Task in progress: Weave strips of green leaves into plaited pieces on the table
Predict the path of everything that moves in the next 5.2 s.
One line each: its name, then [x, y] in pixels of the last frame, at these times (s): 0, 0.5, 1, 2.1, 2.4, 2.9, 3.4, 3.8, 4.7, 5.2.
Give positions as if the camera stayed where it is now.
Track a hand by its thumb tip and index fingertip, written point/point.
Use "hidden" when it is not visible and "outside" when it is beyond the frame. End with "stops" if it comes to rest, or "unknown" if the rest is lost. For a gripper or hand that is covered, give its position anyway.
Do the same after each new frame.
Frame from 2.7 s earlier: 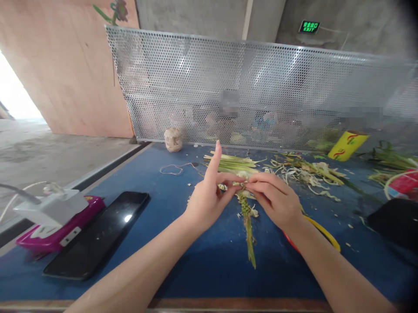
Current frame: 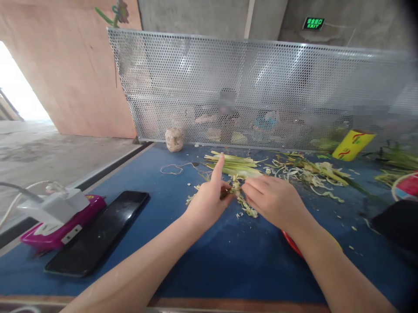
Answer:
green plaited leaf piece: [233, 190] [233, 190] [232, 188] [233, 199] [232, 188] [232, 197] [235, 206] [234, 198] [238, 203] [236, 201]
left hand: [232, 196]/[223, 156] [231, 196]/[223, 158] [229, 194]/[226, 158] [239, 192]/[226, 158] [234, 192]/[222, 153] [236, 189]/[215, 152] [235, 192]/[216, 154] [235, 193]/[222, 155] [234, 188]/[216, 150] [235, 187]/[233, 154]
right hand: [249, 191]/[247, 195] [246, 190]/[243, 191] [244, 186]/[245, 192] [245, 189]/[243, 190] [246, 190]/[245, 192] [244, 188]/[242, 179] [246, 186]/[240, 185] [247, 188]/[245, 189] [246, 188]/[240, 184] [244, 188]/[241, 188]

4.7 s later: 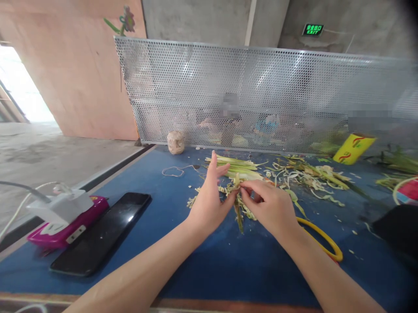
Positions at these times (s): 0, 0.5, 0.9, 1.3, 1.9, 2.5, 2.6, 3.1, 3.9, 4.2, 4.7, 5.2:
green plaited leaf piece: [238, 205] [236, 203] [235, 204] [234, 202] [239, 210] [242, 213] [242, 214] [245, 214] [242, 213] [242, 211] [247, 209] [242, 206]
left hand: [234, 191]/[217, 153] [235, 190]/[233, 157] [229, 191]/[233, 158] [223, 185]/[217, 152] [233, 196]/[234, 162] [227, 198]/[247, 173] [228, 199]/[246, 172] [231, 197]/[244, 170] [228, 191]/[231, 162] [229, 192]/[232, 163] [233, 196]/[236, 170] [233, 195]/[232, 172]
right hand: [246, 190]/[239, 186] [244, 191]/[241, 190] [245, 192]/[244, 194] [253, 183]/[249, 180] [239, 194]/[238, 199] [243, 198]/[246, 206] [244, 199]/[246, 207] [245, 196]/[249, 206] [241, 188]/[242, 191] [247, 180]/[241, 177] [238, 190]/[235, 195] [234, 200]/[231, 205]

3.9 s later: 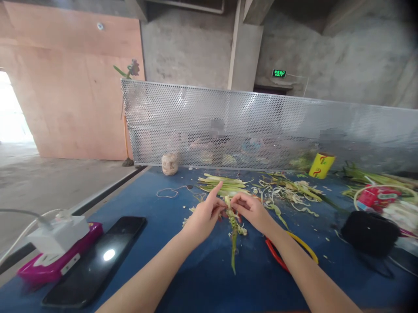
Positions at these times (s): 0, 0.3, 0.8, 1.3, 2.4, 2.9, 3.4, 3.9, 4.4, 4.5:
green plaited leaf piece: [234, 228] [234, 227] [238, 224] [234, 223] [235, 217] [237, 221] [226, 222] [228, 231] stops
pale plaited leaf piece with curly ends: [241, 229] [241, 229] hidden hidden [234, 241] [231, 244] [239, 252] stops
left hand: [221, 209]/[222, 183] [222, 210]/[223, 184] [225, 213]/[227, 189] [226, 212]/[224, 191] [238, 210]/[231, 191] [240, 211]/[233, 187] [232, 202]/[231, 187] [236, 211]/[236, 197] stops
right hand: [232, 205]/[233, 208] [236, 198]/[232, 196] [230, 207]/[228, 212] [227, 217]/[225, 222] [235, 206]/[236, 210] [237, 202]/[239, 205] [231, 192]/[234, 197] [238, 203]/[237, 206] [266, 230]/[263, 227] [277, 242]/[273, 234]

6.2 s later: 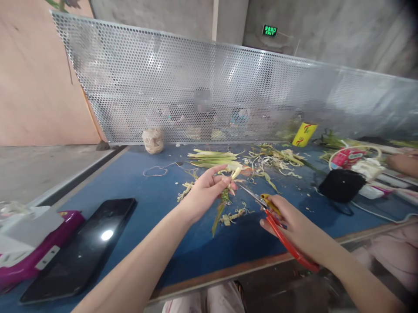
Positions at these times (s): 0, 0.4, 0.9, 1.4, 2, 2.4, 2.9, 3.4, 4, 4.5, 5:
green plaited leaf piece: [224, 198] [222, 201] [217, 207] [226, 192] [262, 162] [261, 163] [265, 161] [266, 162] [268, 162] [273, 160] [273, 160]
red and yellow scissors: [272, 214] [267, 213] [267, 215] [276, 203] [299, 171] [297, 169] [302, 173] [302, 176] [307, 174] [308, 177] [310, 173]
left hand: [233, 178]/[230, 166] [235, 181]/[227, 163] [235, 184]/[223, 162] [247, 173]/[239, 154] [275, 151]/[275, 146] [275, 153]/[274, 150] [277, 154]/[272, 147] [279, 152]/[261, 141] [284, 151]/[266, 142] [285, 155]/[263, 138] [284, 154]/[262, 139]
right hand: [263, 224]/[262, 210] [255, 219]/[260, 216] [257, 222]/[266, 224] [264, 207]/[278, 213] [287, 172]/[295, 181] [287, 170]/[296, 182] [293, 172]/[296, 185] [292, 175]/[297, 187] [295, 173]/[306, 186] [299, 177]/[305, 186] [300, 172]/[309, 185]

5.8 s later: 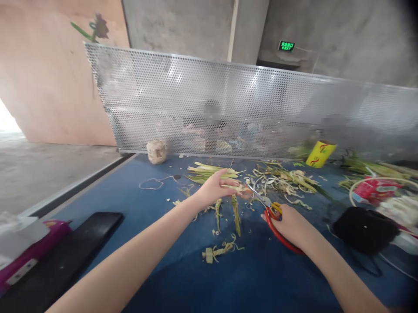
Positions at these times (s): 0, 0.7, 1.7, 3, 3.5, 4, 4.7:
green plaited leaf piece: [234, 203] [215, 208] [229, 192] [206, 201] [209, 200] [209, 202] [212, 198]
red and yellow scissors: [273, 214] [261, 228] stops
left hand: [238, 192]/[228, 169] [213, 193]/[206, 179] [227, 162]/[226, 157] [202, 199]/[199, 183] [205, 201]/[202, 189] [207, 208]/[202, 185] [202, 197]/[190, 177]
right hand: [263, 213]/[276, 220] [212, 215]/[216, 220] [227, 196]/[226, 206] [206, 208]/[209, 208] [212, 206]/[212, 205] [215, 207]/[210, 201] [217, 200]/[219, 199]

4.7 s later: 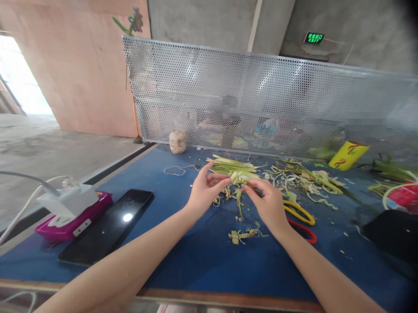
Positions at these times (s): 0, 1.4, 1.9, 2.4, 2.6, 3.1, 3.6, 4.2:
green plaited leaf piece: [238, 183] [241, 187] [235, 189] [234, 193] [234, 190] [233, 192] [226, 199] [230, 200]
left hand: [231, 180]/[215, 163] [237, 193]/[210, 154] [232, 192]/[236, 164] [224, 190]/[235, 167] [228, 190]/[230, 163] [226, 193]/[229, 166] [208, 195]/[221, 176] [223, 202]/[223, 185]
right hand: [243, 186]/[244, 185] [240, 191]/[239, 189] [237, 193]/[236, 192] [234, 196]/[230, 192] [236, 193]/[229, 192] [233, 194]/[231, 194] [243, 176]/[239, 176] [250, 163]/[247, 166]

